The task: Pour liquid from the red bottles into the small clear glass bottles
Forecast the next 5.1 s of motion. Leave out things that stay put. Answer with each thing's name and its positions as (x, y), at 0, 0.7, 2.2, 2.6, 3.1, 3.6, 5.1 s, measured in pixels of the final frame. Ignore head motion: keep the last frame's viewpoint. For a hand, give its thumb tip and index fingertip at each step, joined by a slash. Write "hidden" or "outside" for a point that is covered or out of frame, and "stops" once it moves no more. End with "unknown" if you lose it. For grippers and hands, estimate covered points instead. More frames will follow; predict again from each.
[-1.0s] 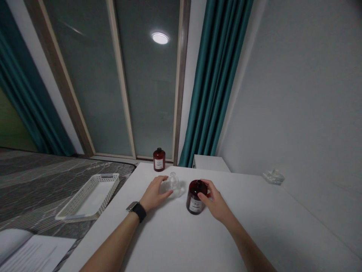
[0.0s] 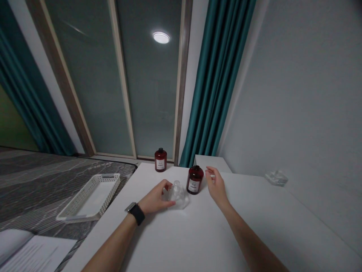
small clear glass bottle: (176, 197) (188, 210) (187, 209) (187, 207) (190, 207) stops
white pump top with dip tube: (176, 185) (188, 195) (188, 196) (188, 196) (192, 195) stops
left hand: (173, 202)/(172, 190) (185, 217)/(183, 202) (186, 204)/(190, 191) (185, 205)/(186, 184) (186, 212)/(188, 194) (187, 215)/(188, 195) (187, 215)/(188, 195)
right hand: (206, 172)/(205, 168) (195, 209)/(193, 191) (189, 217)/(189, 194) (190, 215)/(190, 193) (196, 204)/(196, 189) (194, 204)/(196, 184) (193, 205)/(197, 182)

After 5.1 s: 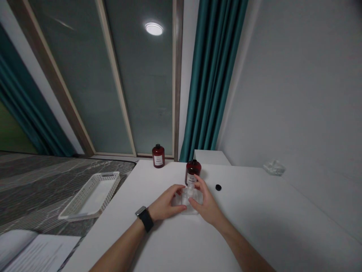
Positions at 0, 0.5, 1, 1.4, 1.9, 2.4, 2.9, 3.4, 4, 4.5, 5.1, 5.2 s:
white pump top with dip tube: (191, 188) (192, 188) (191, 189) (196, 186) (198, 184) (208, 181) (209, 179) (234, 174) (226, 182) (224, 185) (228, 184) (227, 183)
right hand: (191, 198)/(195, 176) (190, 199)/(194, 176) (188, 197)/(193, 178) (195, 189)/(200, 173) (198, 186)/(201, 173) (206, 181)/(210, 171) (209, 178)/(214, 170) (230, 172)/(235, 170) (223, 184)/(221, 181) (223, 189)/(220, 181) (224, 186)/(221, 178) (224, 185)/(221, 178)

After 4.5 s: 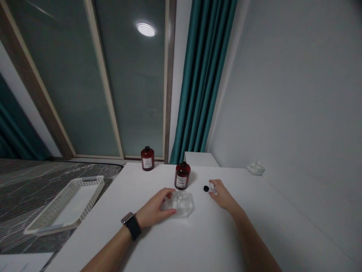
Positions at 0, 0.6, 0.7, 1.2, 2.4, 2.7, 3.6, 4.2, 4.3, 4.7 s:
dark red bottle with white label: (182, 176) (182, 176) (182, 176) (182, 176) (182, 176) (182, 177) (184, 178) (191, 196) stops
small clear glass bottle: (180, 205) (180, 205) (180, 205) (180, 205) (167, 197) stops
left hand: (173, 211)/(176, 193) (172, 211)/(176, 192) (172, 210)/(176, 192) (172, 211)/(176, 192) (161, 201)/(164, 186) stops
right hand: (211, 191)/(208, 183) (212, 187)/(210, 180) (212, 187)/(210, 180) (213, 184)/(211, 177) (181, 170)/(185, 163) (182, 171)/(183, 163) (182, 178)/(186, 166) (194, 198)/(189, 176) (194, 198)/(190, 177) (189, 195)/(196, 177)

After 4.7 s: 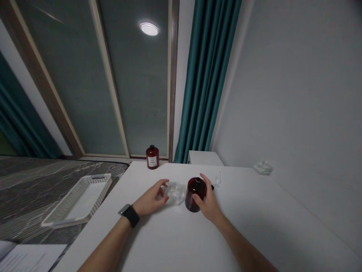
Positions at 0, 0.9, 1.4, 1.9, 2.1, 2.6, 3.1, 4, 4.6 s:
dark red bottle with white label: (195, 195) (196, 195) (198, 196) (197, 197) (197, 197) (193, 196) (197, 196) (199, 202) (200, 203)
small clear glass bottle: (174, 194) (174, 195) (175, 196) (174, 197) (174, 194) (172, 194) (174, 195) (177, 201) (178, 204)
left hand: (168, 197)/(170, 183) (170, 200)/(170, 181) (174, 202)/(171, 186) (174, 203)/(171, 184) (174, 201)/(171, 180) (175, 202)/(172, 182) (175, 204)/(174, 183) (179, 212)/(177, 190) (179, 217)/(178, 192)
right hand: (194, 193)/(201, 175) (191, 198)/(199, 176) (194, 195)/(199, 179) (191, 201)/(198, 179) (192, 203)/(196, 179) (190, 204)/(192, 180) (193, 204)/(195, 180) (198, 213)/(193, 186) (201, 214)/(194, 188)

